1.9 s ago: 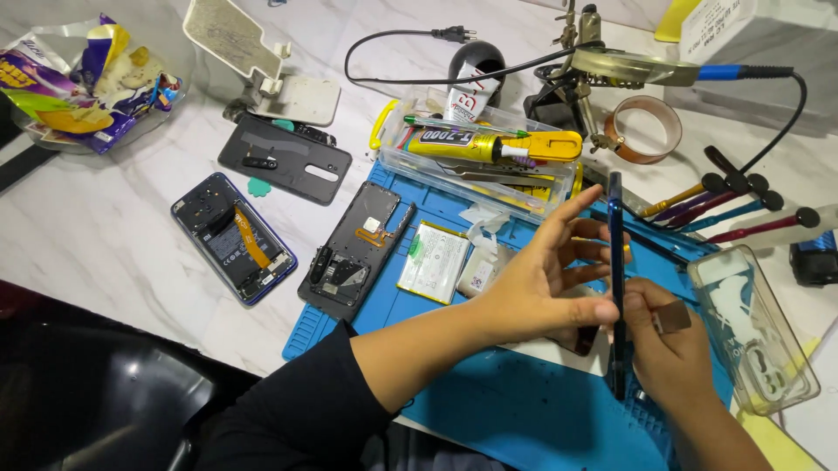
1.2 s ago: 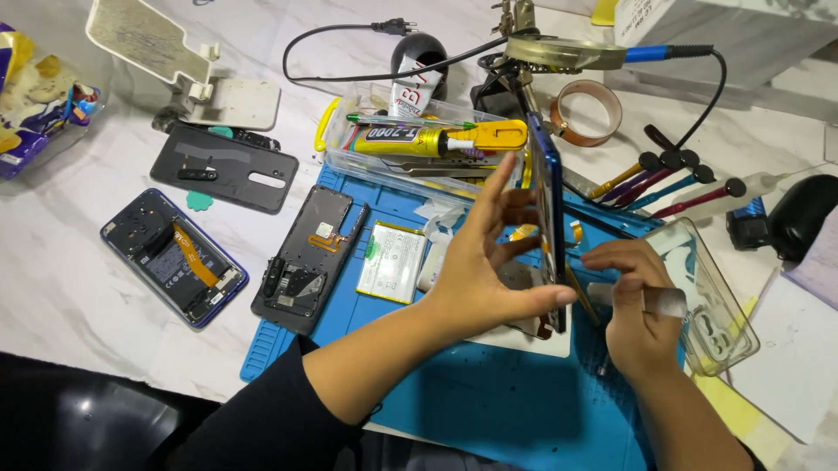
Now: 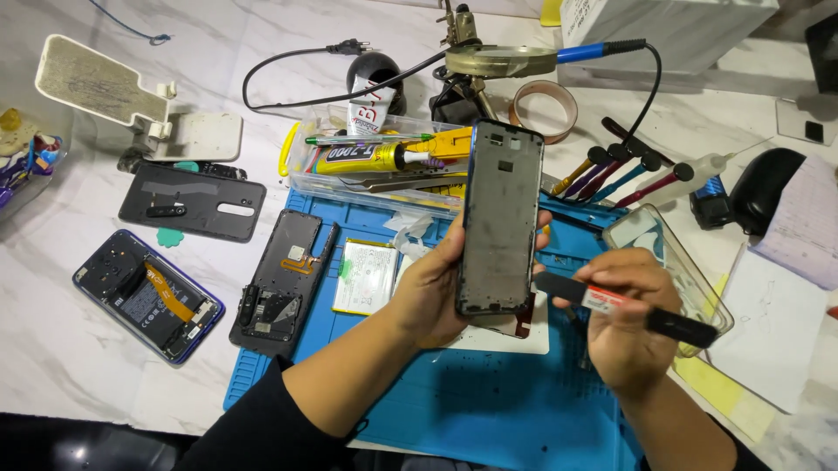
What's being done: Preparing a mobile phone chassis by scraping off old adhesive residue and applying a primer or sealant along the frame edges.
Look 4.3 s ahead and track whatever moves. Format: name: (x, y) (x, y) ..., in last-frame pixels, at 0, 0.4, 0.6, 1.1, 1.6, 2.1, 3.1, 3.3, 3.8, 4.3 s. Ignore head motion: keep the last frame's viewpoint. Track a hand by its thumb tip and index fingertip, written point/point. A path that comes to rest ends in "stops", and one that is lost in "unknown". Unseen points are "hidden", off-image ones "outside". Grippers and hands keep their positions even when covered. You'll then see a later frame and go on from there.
blue-edged phone chassis: (500, 220) (500, 216) (495, 222) (504, 233) (529, 252) stops
flat metal pry tool with red label: (623, 309) (580, 306) (578, 315) (554, 338) (561, 338) (551, 333) (549, 334) (548, 332) (544, 333) (538, 347)
left hand: (461, 219)/(530, 204) (458, 222)/(530, 204) (442, 218)/(529, 206) (459, 227)/(534, 211) (482, 243)/(551, 236) (480, 243)/(554, 240) (478, 241)/(549, 234) (478, 240)/(550, 236) (476, 240)/(554, 239) (483, 244)/(552, 239)
right hand: (632, 307)/(602, 281) (542, 301)/(552, 287) (538, 309)/(547, 296) (520, 336)/(518, 318) (527, 325)/(526, 311) (518, 323)/(510, 311) (515, 326)/(507, 314) (514, 325)/(505, 314) (512, 326)/(502, 315) (505, 343)/(496, 339)

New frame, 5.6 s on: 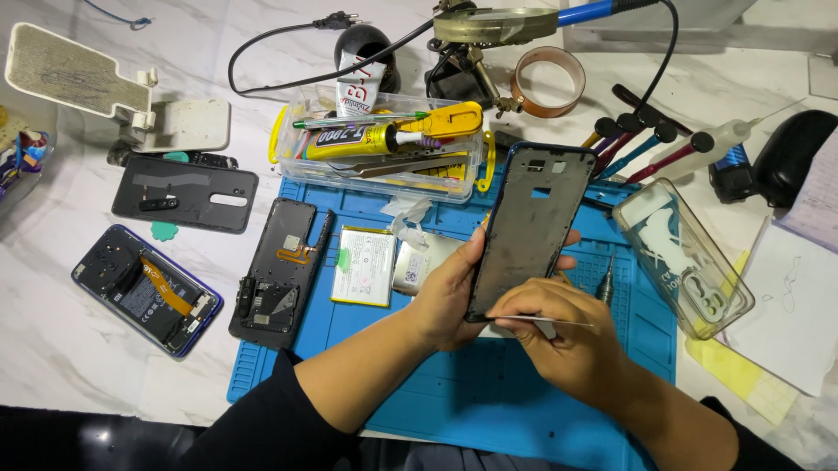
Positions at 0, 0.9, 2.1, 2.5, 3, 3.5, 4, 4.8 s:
blue-edged phone chassis: (529, 233) (525, 231) (510, 217) (504, 213) (511, 215) (509, 214) (512, 218) (503, 210)
flat metal pry tool with red label: (540, 322) (535, 323) (573, 294) (579, 289) (580, 300) (578, 296) (572, 301) (588, 301)
left hand: (482, 225)/(552, 215) (465, 225)/(553, 219) (447, 210)/(546, 211) (440, 209)/(539, 198) (443, 224)/(546, 208) (440, 219)/(539, 195) (445, 218)/(542, 203) (433, 212)/(543, 210)
right hand: (497, 321)/(496, 315) (500, 324)/(498, 318) (526, 299)/(526, 300) (533, 301)/(533, 299) (535, 304)/(534, 299) (532, 303)/(535, 301) (529, 302)/(529, 305) (538, 303)/(540, 301)

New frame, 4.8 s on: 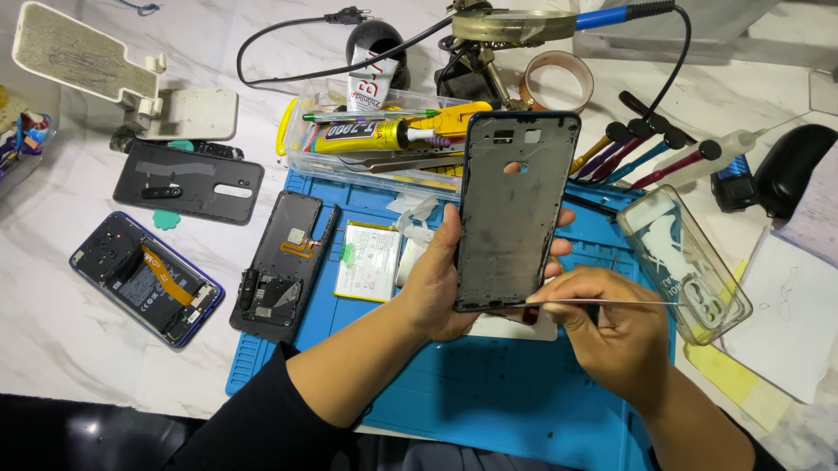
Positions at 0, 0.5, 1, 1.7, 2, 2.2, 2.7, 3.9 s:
blue-edged phone chassis: (515, 211) (517, 213) (520, 215) (520, 220) (525, 224) (526, 225) (526, 226) (529, 231)
flat metal pry tool with red label: (596, 304) (586, 306) (584, 307) (568, 314) (561, 324) (558, 333) (699, 304) (696, 300)
left hand: (446, 210)/(553, 212) (449, 212)/(550, 198) (455, 216)/(550, 200) (459, 218)/(548, 204) (466, 225)/(553, 212) (467, 223)/(557, 214) (461, 222)/(539, 186) (466, 228)/(545, 187)
right hand: (546, 303)/(548, 302) (539, 306)/(544, 307) (534, 307)/(540, 309) (518, 311)/(527, 309) (512, 317)/(517, 315) (502, 325)/(513, 320) (627, 286)/(639, 284) (630, 278)/(649, 272)

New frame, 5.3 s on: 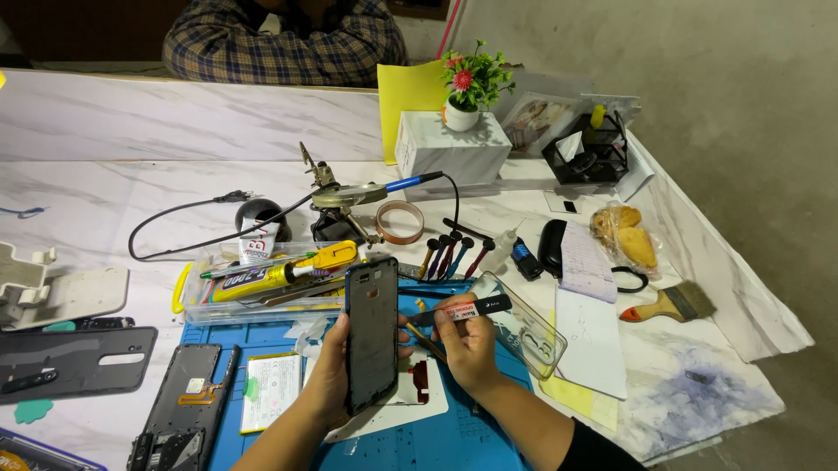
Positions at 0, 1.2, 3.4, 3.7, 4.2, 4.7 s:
blue-edged phone chassis: (372, 335) (355, 322) (357, 312) (345, 333) (352, 326) (352, 326)
flat metal pry tool with red label: (460, 311) (409, 422) hidden (423, 399) (391, 422) (385, 452)
left hand: (344, 315)/(403, 318) (307, 303)/(385, 287) (326, 282)/(373, 307) (297, 312)/(369, 294) (304, 304)/(383, 290) (304, 306)/(380, 289)
right hand: (439, 313)/(435, 314) (388, 415)/(378, 413) (415, 344)/(412, 340) (410, 405)/(400, 388) (384, 429)/(371, 412) (371, 443)/(362, 432)

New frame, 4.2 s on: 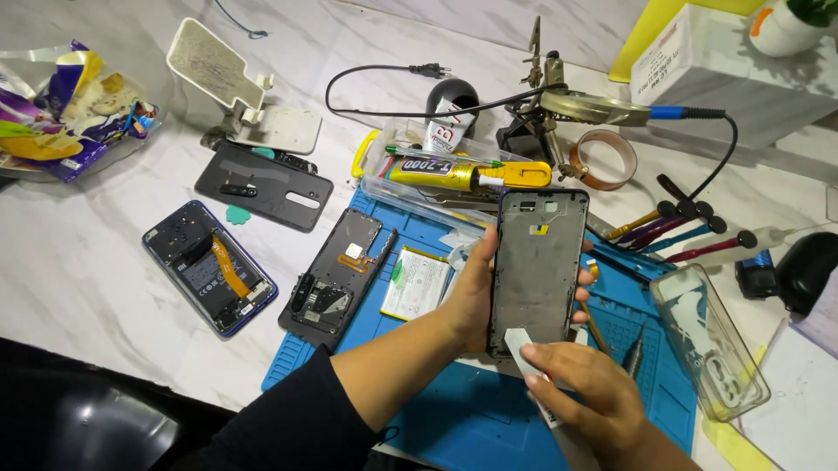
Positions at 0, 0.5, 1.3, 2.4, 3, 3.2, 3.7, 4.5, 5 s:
flat metal pry tool with red label: (543, 395) (523, 419) (563, 404) (572, 339) (561, 341) (554, 343) (557, 345) (596, 349) (587, 324)
left hand: (492, 226)/(589, 246) (492, 228)/(585, 242) (485, 223)/(578, 235) (518, 245)/(586, 266) (508, 233)/(580, 262) (508, 234)/(577, 265) (509, 235)/(578, 267) (501, 224)/(576, 258) (506, 228)/(576, 262)
right hand: (527, 394)/(528, 377) (507, 399)/(505, 386) (544, 386)/(542, 387) (545, 348)/(563, 334) (534, 330)/(550, 340) (521, 331)/(539, 340) (528, 334)/(543, 344) (554, 336)/(575, 339) (557, 325)/(576, 327)

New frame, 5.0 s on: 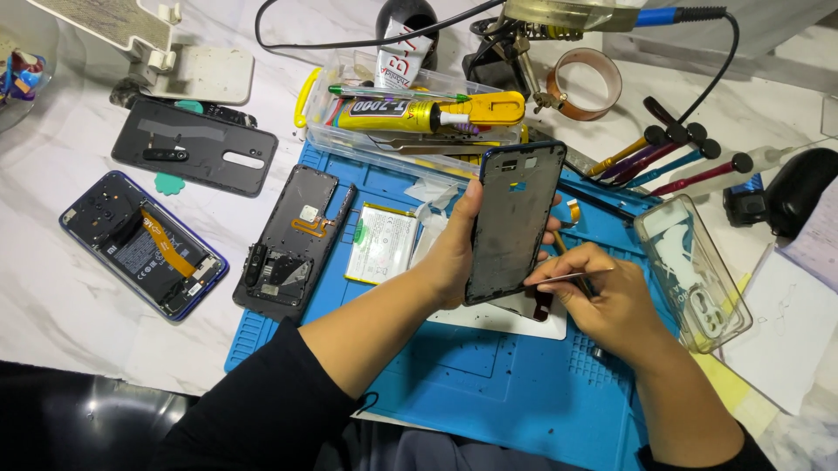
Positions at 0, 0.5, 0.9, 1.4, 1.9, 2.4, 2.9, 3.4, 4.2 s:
flat metal pry tool with red label: (568, 276) (547, 289) (572, 291) (567, 275) (570, 265) (557, 281) (564, 291) (565, 277) (561, 282)
right hand: (536, 280)/(557, 280) (516, 283)/(538, 289) (526, 284)/(553, 292) (531, 275)/(552, 276) (532, 271)/(553, 270) (517, 277)/(541, 282) (517, 284)/(544, 289) (534, 274)/(555, 280) (523, 275)/(546, 283)

